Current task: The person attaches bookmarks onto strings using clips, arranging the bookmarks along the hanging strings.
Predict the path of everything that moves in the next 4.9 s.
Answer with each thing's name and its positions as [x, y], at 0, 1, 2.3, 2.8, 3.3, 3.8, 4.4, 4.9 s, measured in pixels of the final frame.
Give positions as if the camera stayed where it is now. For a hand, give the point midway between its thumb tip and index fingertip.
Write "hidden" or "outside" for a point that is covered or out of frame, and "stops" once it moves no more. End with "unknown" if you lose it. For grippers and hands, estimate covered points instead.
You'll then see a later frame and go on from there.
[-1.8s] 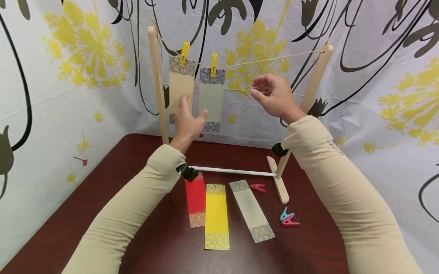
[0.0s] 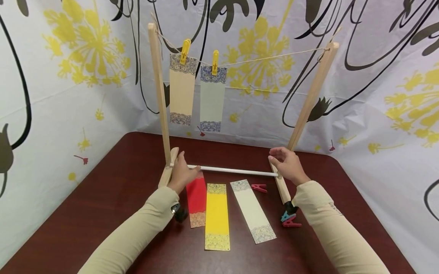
red bookmark: [196, 199] [196, 199] [195, 203] [190, 204] [187, 204] stops
left hand: [196, 159] [197, 173] [198, 179] [198, 180] [197, 181] [195, 180] [193, 184] [191, 180]
right hand: [274, 154] [269, 169] [265, 174] [265, 174] [265, 175] stops

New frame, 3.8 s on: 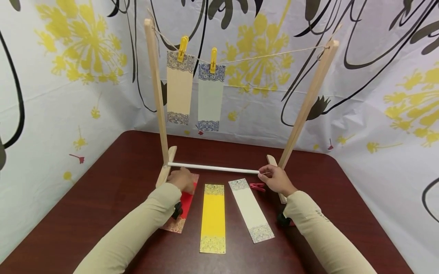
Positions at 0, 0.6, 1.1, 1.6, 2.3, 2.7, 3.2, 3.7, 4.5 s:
red bookmark: [184, 203] [183, 202] [183, 201] [182, 199] [186, 189] [194, 181] [202, 174] [208, 169] [214, 165]
left hand: [193, 180] [191, 183] [189, 179] [188, 174] [196, 169] [205, 162] [214, 160] [218, 156] [222, 149]
right hand: [263, 174] [263, 174] [262, 176] [263, 182] [263, 184] [263, 185] [263, 187] [263, 187] [264, 181]

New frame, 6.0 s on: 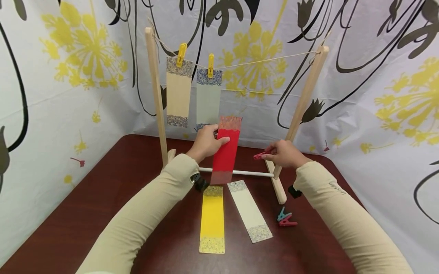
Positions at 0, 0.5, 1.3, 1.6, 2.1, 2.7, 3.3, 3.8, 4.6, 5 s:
red bookmark: [226, 151] [231, 136] [236, 124] [236, 119] [239, 111] [240, 102] [239, 99] [238, 101] stops
red clothespin: [261, 156] [263, 143] [269, 115] [269, 101] [268, 77] [262, 57] [253, 56] [247, 59] [241, 68] [240, 70]
left hand: [229, 138] [237, 126] [239, 109] [235, 101] [238, 96] [239, 87] [239, 85] [234, 83] [235, 88] [233, 88]
right hand: [268, 156] [271, 141] [273, 109] [274, 93] [273, 70] [266, 47] [262, 42] [254, 45] [244, 55] [245, 56]

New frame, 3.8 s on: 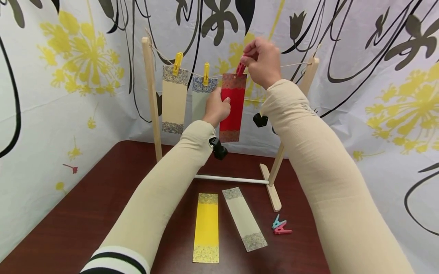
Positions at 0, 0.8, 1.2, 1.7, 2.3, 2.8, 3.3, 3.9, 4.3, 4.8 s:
red clothespin: [241, 68] [236, 76] [235, 78] [236, 79] [235, 79] [235, 76] stops
left hand: [229, 91] [230, 96] [228, 95] [230, 99] [231, 104] [230, 112] [230, 128] [224, 140] [216, 151] [210, 166]
right hand: [248, 55] [239, 64] [240, 65] [239, 66] [239, 65] [244, 65] [252, 82] [262, 108] [269, 129] [275, 149]

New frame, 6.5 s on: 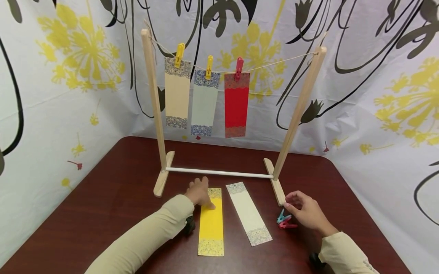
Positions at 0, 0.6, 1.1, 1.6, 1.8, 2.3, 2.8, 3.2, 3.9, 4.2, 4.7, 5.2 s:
yellow bookmark: [211, 221] [211, 220] [216, 220] [217, 216] [218, 213] [226, 200] [229, 186] [230, 176] [239, 169] [242, 170] [245, 161] [246, 156]
red clothespin: [287, 225] [287, 225] [287, 225] [287, 225] [287, 225] [287, 225] [287, 224] [286, 225] [291, 216] [293, 206] [298, 188] [295, 172]
left hand: [215, 193] [217, 194] [214, 196] [218, 186] [219, 183] [228, 169] [230, 167] [234, 155] [241, 149] [243, 149] [246, 144] [248, 138]
right hand: [289, 202] [290, 205] [291, 206] [295, 210] [295, 213] [296, 220] [296, 226] [297, 226] [301, 218] [304, 208] [308, 186] [306, 170]

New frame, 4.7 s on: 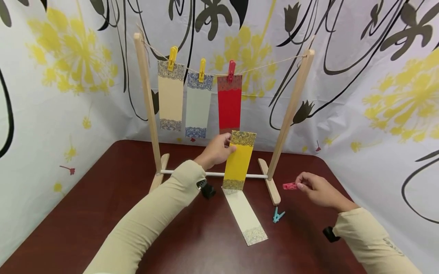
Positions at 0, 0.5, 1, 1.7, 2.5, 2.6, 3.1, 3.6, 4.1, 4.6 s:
yellow bookmark: [239, 161] [240, 156] [245, 150] [245, 138] [252, 126] [252, 123] [256, 115] [255, 107] stops
red clothespin: [291, 186] [288, 171] [286, 151] [286, 132] [284, 104] [283, 99] [280, 80] [277, 68] [271, 64] [263, 63]
left hand: [240, 145] [242, 139] [245, 136] [247, 122] [252, 111] [252, 108] [253, 99] [253, 91] stops
right hand: [301, 184] [298, 169] [297, 151] [295, 127] [291, 96] [290, 92] [288, 72] [286, 58] [279, 53] [271, 50]

